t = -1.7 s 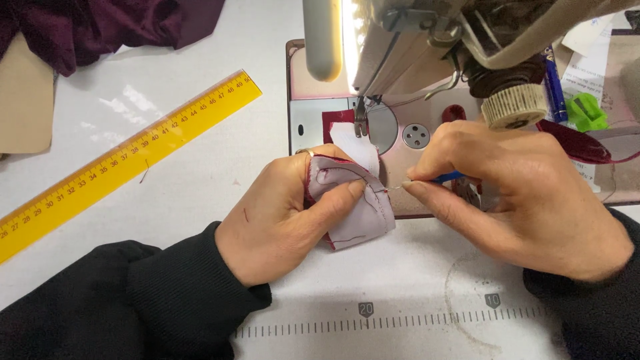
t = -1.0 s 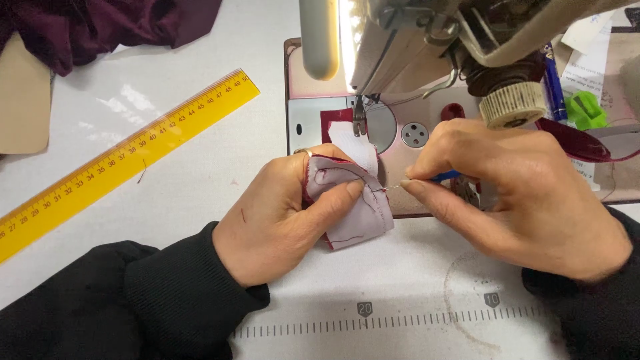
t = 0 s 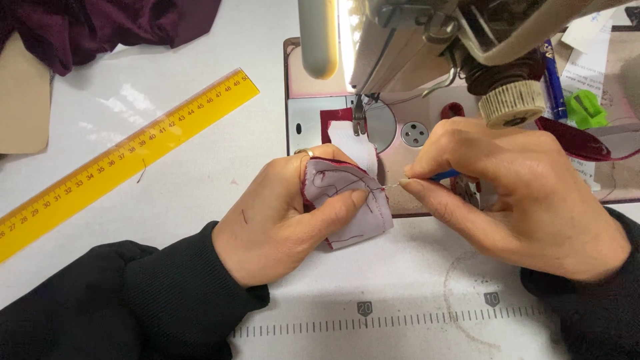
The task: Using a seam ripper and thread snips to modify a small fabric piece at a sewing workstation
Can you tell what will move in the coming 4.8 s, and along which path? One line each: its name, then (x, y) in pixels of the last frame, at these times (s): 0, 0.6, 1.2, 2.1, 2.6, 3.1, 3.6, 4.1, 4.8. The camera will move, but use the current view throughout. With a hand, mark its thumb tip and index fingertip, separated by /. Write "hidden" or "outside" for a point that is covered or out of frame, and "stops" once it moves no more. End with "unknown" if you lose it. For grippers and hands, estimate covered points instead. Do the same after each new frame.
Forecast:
blue seam ripper: (437, 176) (436, 178) (437, 173) (429, 186) (433, 186) (429, 177) stops
left hand: (362, 194)/(366, 197) (360, 194)/(364, 195) (363, 194)/(367, 201) (366, 201)/(373, 194) (359, 190)/(364, 184) (357, 187)/(365, 184) stops
right hand: (407, 181)/(418, 186) (405, 185)/(416, 189) (407, 183)/(413, 187) (402, 203)/(402, 200) (398, 202)/(404, 183) (402, 187)/(397, 183) (400, 185)/(398, 184) (401, 186)/(398, 184) (400, 187)/(402, 187)

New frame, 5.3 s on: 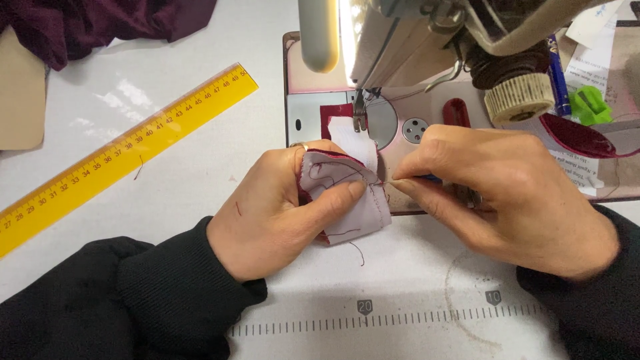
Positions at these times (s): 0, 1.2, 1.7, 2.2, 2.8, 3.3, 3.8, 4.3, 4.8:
white and burgundy fabric strip: (346, 175) (347, 176) (346, 175) (347, 176) (357, 174) stops
blue seam ripper: (429, 178) (428, 221) (432, 187) (425, 183) (467, 158) (452, 185) (445, 176) (465, 145) (447, 192)
left hand: (361, 187)/(366, 184) (360, 186)/(365, 188) (360, 184)/(366, 184) (358, 188)/(370, 186) (371, 186)/(371, 189) (366, 182)/(353, 195) (370, 187)/(370, 192) (377, 182)/(363, 195) (373, 183)/(365, 197)
right hand: (404, 183)/(403, 184) (400, 241)/(406, 233) (401, 197)/(394, 182) (394, 192)/(391, 183) (427, 159)/(433, 164) (416, 196)/(401, 179) (397, 181)/(396, 185) (416, 141)/(407, 138) (401, 194)/(400, 188)

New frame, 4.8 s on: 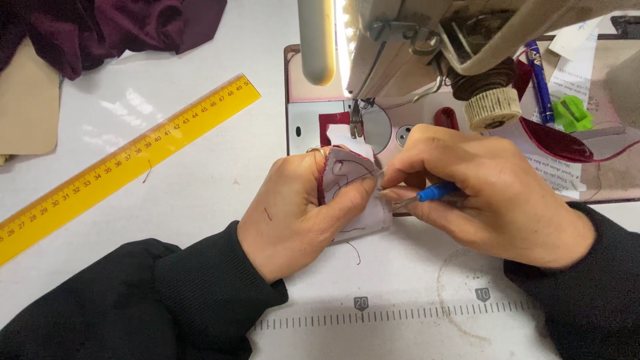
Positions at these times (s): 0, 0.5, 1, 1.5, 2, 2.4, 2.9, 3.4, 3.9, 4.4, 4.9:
white and burgundy fabric strip: (353, 174) (353, 172) (365, 231) (372, 237) (370, 235) (370, 234) (372, 234) (375, 232) (360, 208) (355, 191) (361, 221)
blue seam ripper: (435, 192) (459, 236) (434, 213) (437, 249) (433, 252) (433, 250) (436, 251) (430, 263) (433, 271) (428, 301) hidden
left hand: (368, 185)/(360, 198) (366, 184)/(362, 192) (361, 283)/(354, 278) (378, 278)/(366, 265) (373, 277)/(366, 263) (373, 277)/(365, 267) (370, 276)/(365, 266) (368, 276)/(375, 264) (385, 301)/(386, 274) (382, 292)/(377, 284) (377, 306)/(368, 312)
right hand: (394, 194)/(393, 189) (411, 253)/(444, 254) (436, 219)/(398, 220) (428, 264)/(411, 264) (426, 266)/(415, 266) (424, 268)/(415, 265) (426, 267)/(423, 266) (423, 280)/(414, 278) (428, 284)/(412, 288) (437, 299)/(417, 308) (429, 270)/(386, 274)

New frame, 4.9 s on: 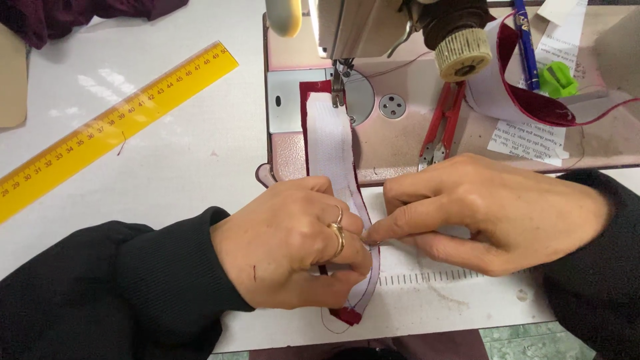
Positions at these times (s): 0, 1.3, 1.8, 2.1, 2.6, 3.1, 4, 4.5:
white and burgundy fabric strip: (343, 192) (338, 195) (331, 198) (329, 206) (327, 200) (334, 199) (333, 201) (335, 204)
blue seam ripper: hidden hidden (395, 250) (442, 195) (436, 202) (429, 208) stops
left hand: (357, 275)/(349, 280) (348, 340)/(341, 337) (335, 290)/(306, 289) (304, 241)/(273, 230) (354, 279)/(329, 289) (329, 245)/(327, 210) (315, 156)/(336, 144) (333, 148)/(337, 144)
right hand: (409, 237)/(367, 243) (407, 240)/(363, 244) (410, 251)/(389, 251) (392, 240)/(387, 222) (375, 302)/(357, 244) (373, 266)/(343, 243) (363, 275)/(346, 258) (353, 292)/(345, 258)

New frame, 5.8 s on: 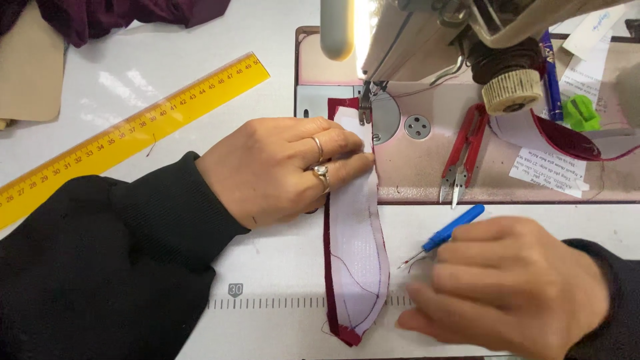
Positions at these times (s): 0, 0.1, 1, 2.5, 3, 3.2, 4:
white and burgundy fabric strip: (354, 220) (354, 222) (356, 195) stops
red thread snips: (463, 155) (463, 155) (462, 167) (444, 262) (425, 270) (416, 268) (401, 281)
left hand: (340, 157)/(370, 158) (347, 179)/(381, 152) (374, 314)/(362, 298) (363, 285)/(355, 280) (363, 281)/(348, 275) (364, 280)/(353, 270) (370, 277)/(358, 274)
right hand: (398, 316)/(418, 292) (417, 290)/(422, 265) (484, 162)/(448, 137) (440, 283)/(410, 254) (422, 283)/(376, 241) (411, 280)/(383, 246) (398, 295)/(368, 264)

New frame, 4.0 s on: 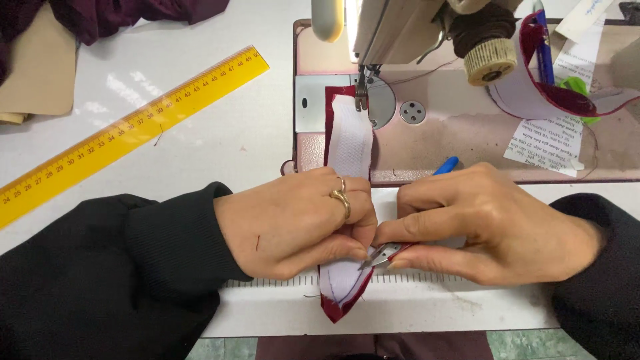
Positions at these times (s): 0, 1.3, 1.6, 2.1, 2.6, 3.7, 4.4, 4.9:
white and burgundy fabric strip: (350, 175) (363, 202) (364, 203) (353, 154) (346, 172) (364, 183) (351, 207) (355, 199)
red thread snips: (395, 250) (465, 140) stops
left hand: (366, 250)/(356, 250) (342, 214)/(340, 212) (386, 301)/(372, 286) (302, 199)/(304, 188) (312, 231)/(299, 223) (324, 240)/(320, 240) (311, 155)/(322, 131) (332, 147)/(346, 145)
right hand: (394, 268)/(366, 241) (416, 268)/(363, 229) (413, 215)/(388, 205) (386, 185)/(389, 170) (372, 169)/(365, 146) (398, 255)/(385, 226) (369, 287)/(369, 289) (400, 304)/(363, 295)

